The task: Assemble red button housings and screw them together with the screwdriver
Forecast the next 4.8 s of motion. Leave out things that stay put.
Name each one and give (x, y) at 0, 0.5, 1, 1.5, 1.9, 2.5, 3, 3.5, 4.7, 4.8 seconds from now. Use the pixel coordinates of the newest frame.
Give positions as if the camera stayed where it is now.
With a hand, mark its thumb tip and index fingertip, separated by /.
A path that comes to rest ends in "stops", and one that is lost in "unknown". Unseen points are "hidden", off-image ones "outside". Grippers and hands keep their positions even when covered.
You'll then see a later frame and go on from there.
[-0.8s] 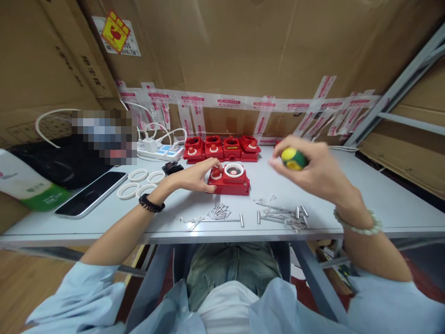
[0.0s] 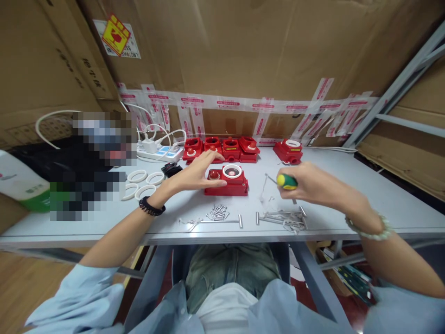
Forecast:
green and yellow screwdriver: (287, 183) (290, 147) (277, 162) (270, 176) (263, 179) (291, 158) (293, 161) (289, 162) (261, 182) (261, 182)
T-shaped metal rod with white string: (277, 184) (276, 152) (274, 169) (270, 182) (271, 184) (273, 188) stops
left hand: (227, 182)/(227, 162) (256, 182)/(251, 191) (244, 179)/(243, 175) (242, 182)/(244, 176) (245, 201)/(249, 202) (248, 195)/(255, 192) (244, 185)/(248, 162) (243, 185)/(239, 166) (247, 187)/(239, 169) (247, 187)/(241, 169)
right hand: (284, 192)/(290, 191) (279, 157)/(285, 158) (277, 170)/(282, 168) (274, 183)/(278, 180) (259, 186)/(261, 185) (277, 147)/(277, 152) (298, 136)/(294, 151) (274, 149)/(279, 156) (252, 188)/(249, 187) (252, 188)/(249, 187)

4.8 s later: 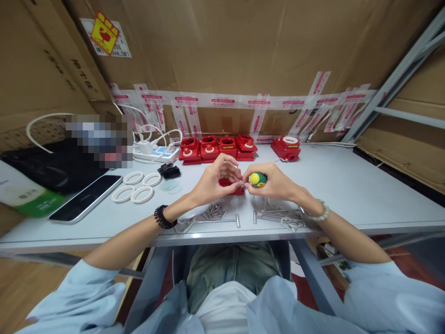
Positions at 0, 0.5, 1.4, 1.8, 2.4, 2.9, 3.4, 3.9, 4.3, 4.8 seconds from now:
green and yellow screwdriver: (257, 180) (260, 176) (285, 157) (281, 158) (278, 165) (286, 152) (288, 149) (282, 150) (272, 152) (261, 171)
red button housing with white ring: (225, 183) (225, 183) (225, 183) (225, 183) (225, 183) (226, 181) (219, 164) (219, 164) (215, 166) (212, 179)
left hand: (243, 185)/(237, 167) (243, 185)/(240, 161) (240, 181)/(240, 167) (241, 182)/(239, 165) (239, 180)/(238, 163) (231, 193)/(233, 164) (223, 176)/(219, 145) (223, 177)/(219, 145) (222, 178)/(220, 149) (220, 187)/(223, 163)
right hand: (248, 186)/(245, 186) (249, 183)/(246, 182) (292, 134)/(288, 149) (286, 138)/(285, 151) (280, 149)/(279, 159) (293, 135)/(294, 142) (291, 133)/(292, 142) (287, 135)/(288, 141) (277, 141)/(282, 139) (261, 167)/(263, 169)

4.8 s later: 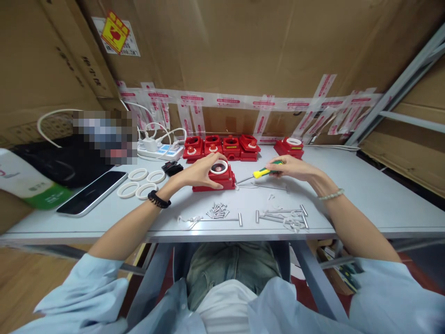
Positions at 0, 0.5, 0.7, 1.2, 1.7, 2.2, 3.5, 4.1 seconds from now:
green and yellow screwdriver: (264, 172) (263, 176) (264, 173) (263, 175) (261, 175) (283, 156) (322, 162) (297, 169)
red button housing with white ring: (216, 178) (216, 179) (215, 178) (215, 179) (214, 179) (215, 178) (279, 182) (276, 180)
left hand: (223, 186)/(226, 163) (223, 187)/(226, 164) (223, 187)/(226, 164) (224, 186)/(229, 165) (228, 187)/(235, 182) (227, 187)/(235, 183) (292, 194)/(300, 191) (222, 172)/(228, 164)
right hand: (265, 168)/(267, 170) (263, 168)/(275, 176) (265, 173)/(271, 172) (263, 178)/(267, 175) (257, 170)/(264, 175) (280, 146)/(287, 151) (303, 164)/(308, 165) (283, 182)/(277, 166)

